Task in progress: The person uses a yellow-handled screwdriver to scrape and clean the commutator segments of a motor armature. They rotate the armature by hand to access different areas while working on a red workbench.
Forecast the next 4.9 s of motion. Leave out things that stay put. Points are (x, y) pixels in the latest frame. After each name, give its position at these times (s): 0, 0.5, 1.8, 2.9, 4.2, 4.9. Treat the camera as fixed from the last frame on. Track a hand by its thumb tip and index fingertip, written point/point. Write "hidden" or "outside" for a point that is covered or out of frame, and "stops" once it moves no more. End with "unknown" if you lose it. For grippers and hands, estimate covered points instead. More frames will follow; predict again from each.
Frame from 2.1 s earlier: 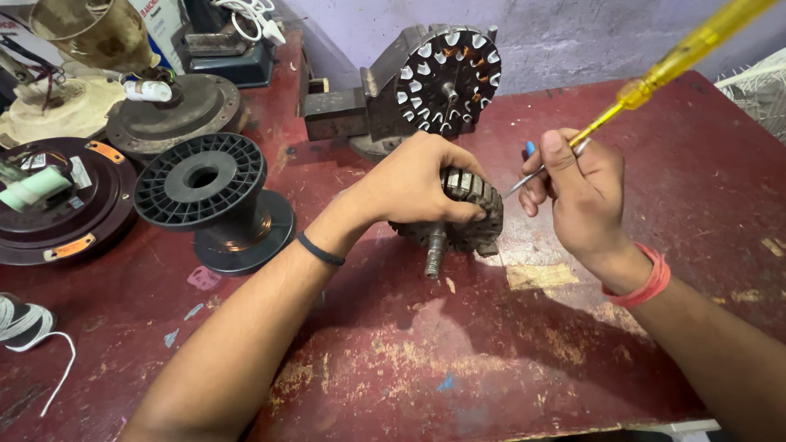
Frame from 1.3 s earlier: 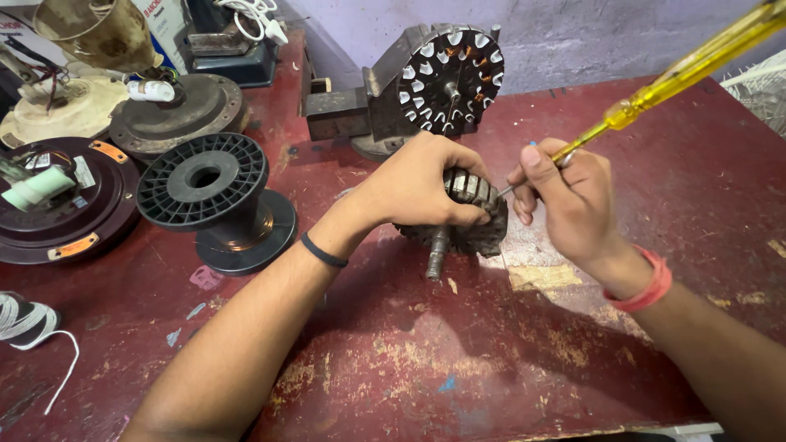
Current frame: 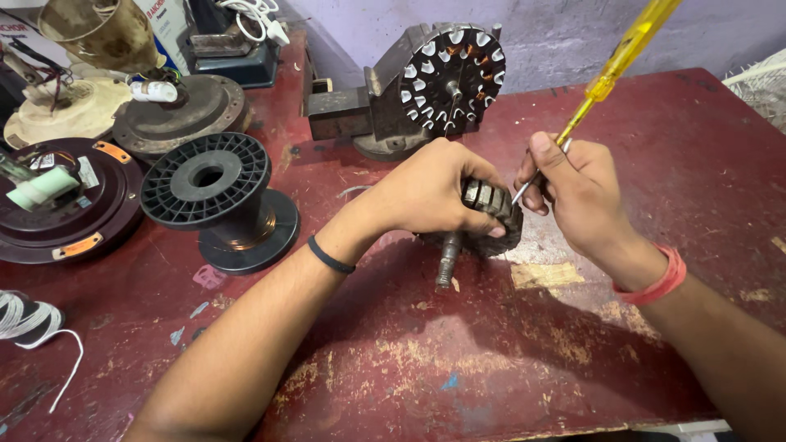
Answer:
yellow-handled screwdriver: (602, 87) (583, 102) (643, 197) (604, 235) (597, 254) (586, 252)
dark slotted motor armature with shaft: (468, 221) (461, 218) (459, 212) stops
left hand: (493, 232)/(497, 203) (486, 220)/(493, 188) (488, 198)/(484, 176) (482, 191)/(478, 174) (483, 189)/(479, 166) (485, 192)/(467, 162)
right hand: (543, 135)/(525, 176) (533, 140)/(517, 172) (543, 172)/(537, 186) (511, 181)/(517, 193) (514, 183)/(522, 197) (509, 189)/(515, 196)

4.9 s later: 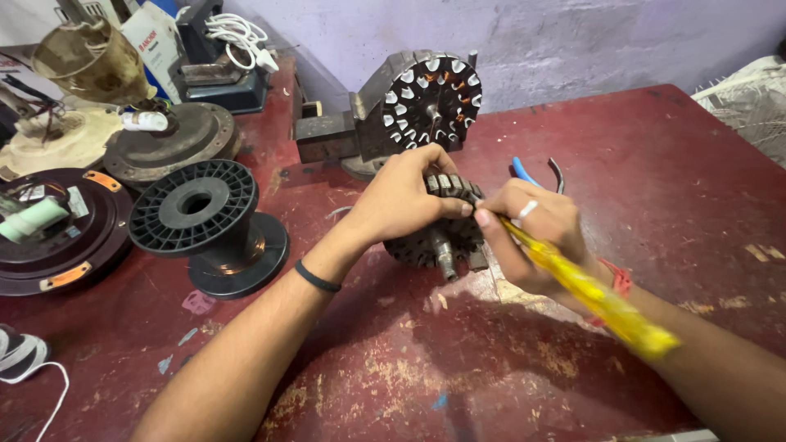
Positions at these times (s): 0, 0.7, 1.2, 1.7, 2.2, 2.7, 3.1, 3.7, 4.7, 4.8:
yellow-handled screwdriver: (559, 266) (550, 273) (583, 293) (629, 141) (564, 105) (561, 100) (647, 163) (587, 225) (551, 161) (568, 173)
dark slotted motor armature with shaft: (437, 227) (436, 228) (436, 226) (440, 233) (447, 236) (441, 229) (444, 229) (407, 247) stops
left hand: (465, 210)/(447, 182) (464, 211)/(442, 186) (462, 213)/(446, 187) (461, 235)/(456, 211) (468, 244)/(473, 218) (471, 214)/(466, 180) (473, 225)/(453, 187) (436, 234)/(437, 202) stops
right hand: (485, 208)/(491, 214) (481, 209)/(488, 213) (506, 205)/(507, 198) (523, 181)/(512, 187) (506, 172)/(503, 196) (531, 170)/(513, 198) (541, 171)/(524, 178) (491, 224)/(486, 229) (486, 211)/(490, 227) (489, 210)/(488, 222)

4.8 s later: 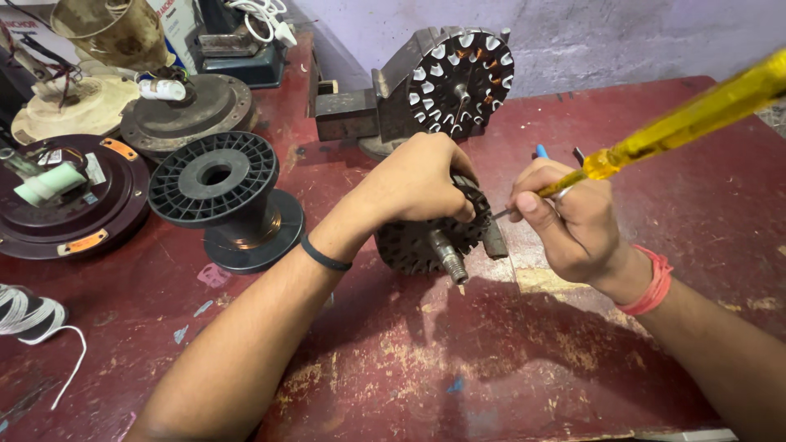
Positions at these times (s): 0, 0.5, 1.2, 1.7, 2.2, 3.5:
yellow-handled screwdriver: (614, 158) (580, 204) (535, 136) (543, 136) (631, 165) (583, 253)
right hand: (524, 194)/(521, 207) (495, 208)/(497, 203) (504, 185)/(512, 195) (509, 186)/(510, 205) (531, 183)/(521, 187) (509, 214)/(501, 214)

